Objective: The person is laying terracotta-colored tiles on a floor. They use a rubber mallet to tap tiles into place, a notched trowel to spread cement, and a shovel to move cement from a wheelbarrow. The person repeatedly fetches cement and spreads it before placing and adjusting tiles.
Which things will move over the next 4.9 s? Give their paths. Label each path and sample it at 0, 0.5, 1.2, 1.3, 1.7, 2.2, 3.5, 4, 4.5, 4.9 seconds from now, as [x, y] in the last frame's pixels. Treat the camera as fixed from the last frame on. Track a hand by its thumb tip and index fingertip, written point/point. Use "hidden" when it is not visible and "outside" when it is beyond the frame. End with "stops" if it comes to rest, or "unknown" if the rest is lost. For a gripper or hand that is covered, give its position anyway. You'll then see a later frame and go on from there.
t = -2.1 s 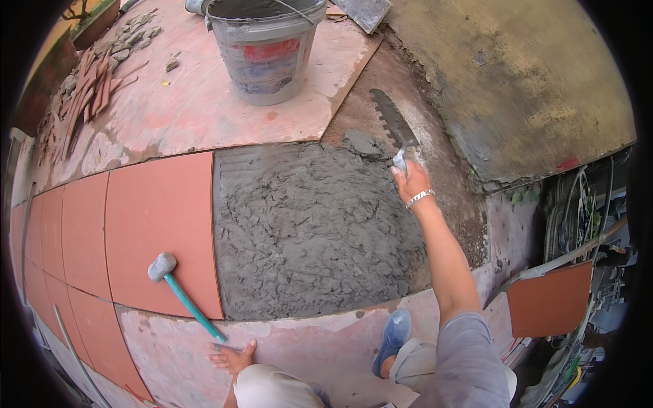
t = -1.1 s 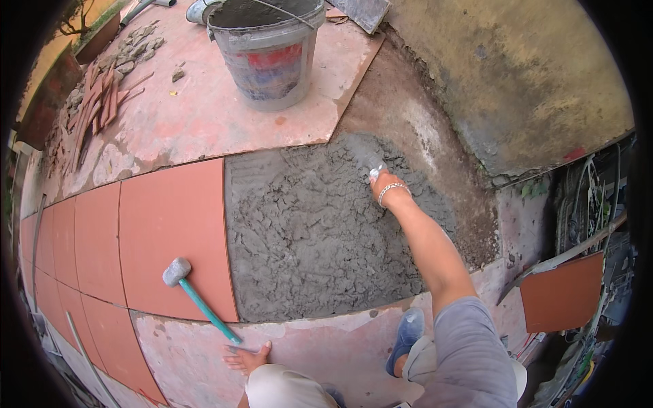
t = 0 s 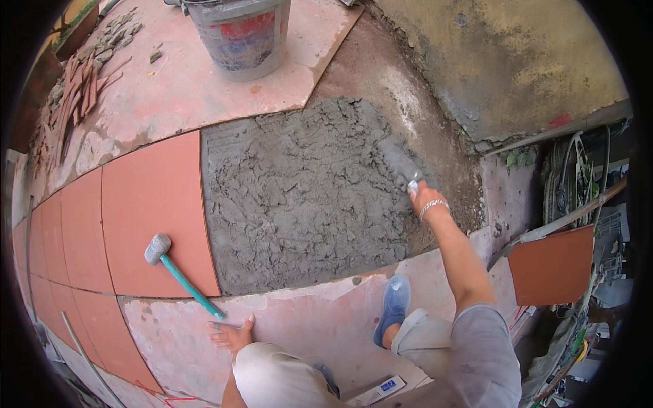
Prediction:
notched steel trowel: [408, 175] [386, 221] [347, 232] [328, 244] [357, 201] [439, 204] [264, 218] [281, 272] [329, 266] [379, 261]
right hand: [412, 192]/[422, 190] [394, 222]/[401, 237] [350, 234]/[351, 251] [330, 250]/[333, 265] [363, 224]/[377, 223] [431, 219]/[441, 222] [289, 239]/[288, 225] [308, 286]/[303, 276] [355, 284]/[347, 268] [385, 278]/[393, 270]

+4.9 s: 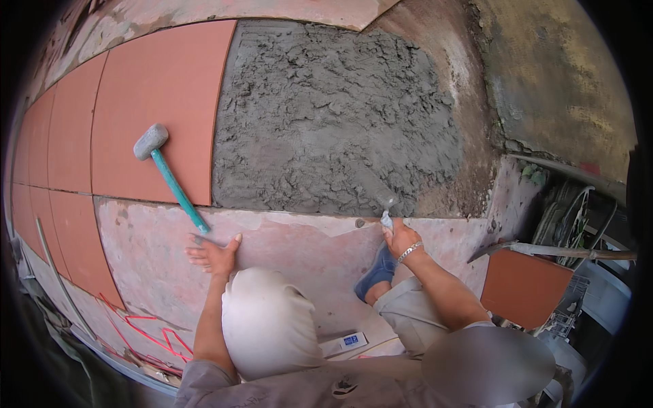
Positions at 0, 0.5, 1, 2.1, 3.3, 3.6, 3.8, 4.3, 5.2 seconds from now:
notched steel trowel: [386, 211] [427, 206] [468, 182] hidden hidden hidden hidden hidden hidden
right hand: [386, 230]/[395, 225] [421, 223]/[428, 223] [455, 205]/[466, 206] [491, 177]/[487, 158] [274, 337]/[256, 326] [260, 390]/[242, 382] outside outside outside

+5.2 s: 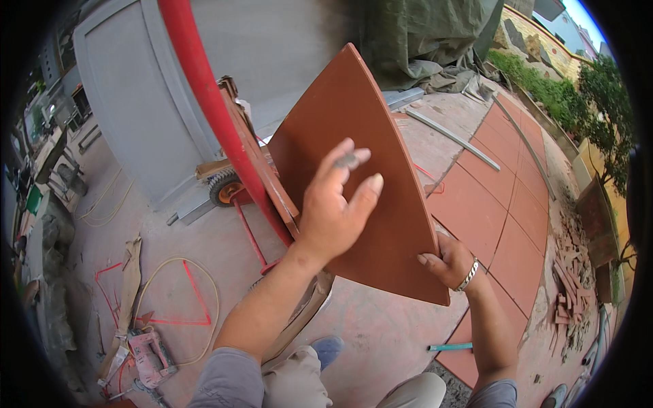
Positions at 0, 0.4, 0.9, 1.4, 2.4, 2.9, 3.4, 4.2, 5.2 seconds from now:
square terracotta tile: [362, 189] [393, 222] [459, 300] [567, 388] outside outside outside outside outside
left hand: [374, 185]/[363, 156] [400, 109]/[384, 130] [551, 260]/[519, 261] unknown
right hand: [421, 257]/[422, 243] [429, 336]/[432, 317] [436, 378]/[436, 371] outside outside outside outside outside outside

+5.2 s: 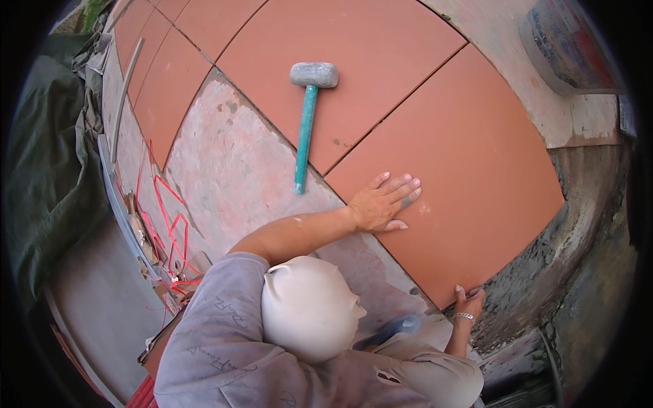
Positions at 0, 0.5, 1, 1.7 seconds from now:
rubber mallet with teal handle: [307, 117] [307, 117] [307, 111] [557, 229]
left hand: [404, 225]/[417, 191] [406, 222]/[420, 191] [316, 110]/[300, 96] [470, 203]/[504, 157]
right hand: [458, 288]/[473, 293] [459, 288]/[473, 294] [467, 266]/[476, 266] [513, 245]/[507, 244]

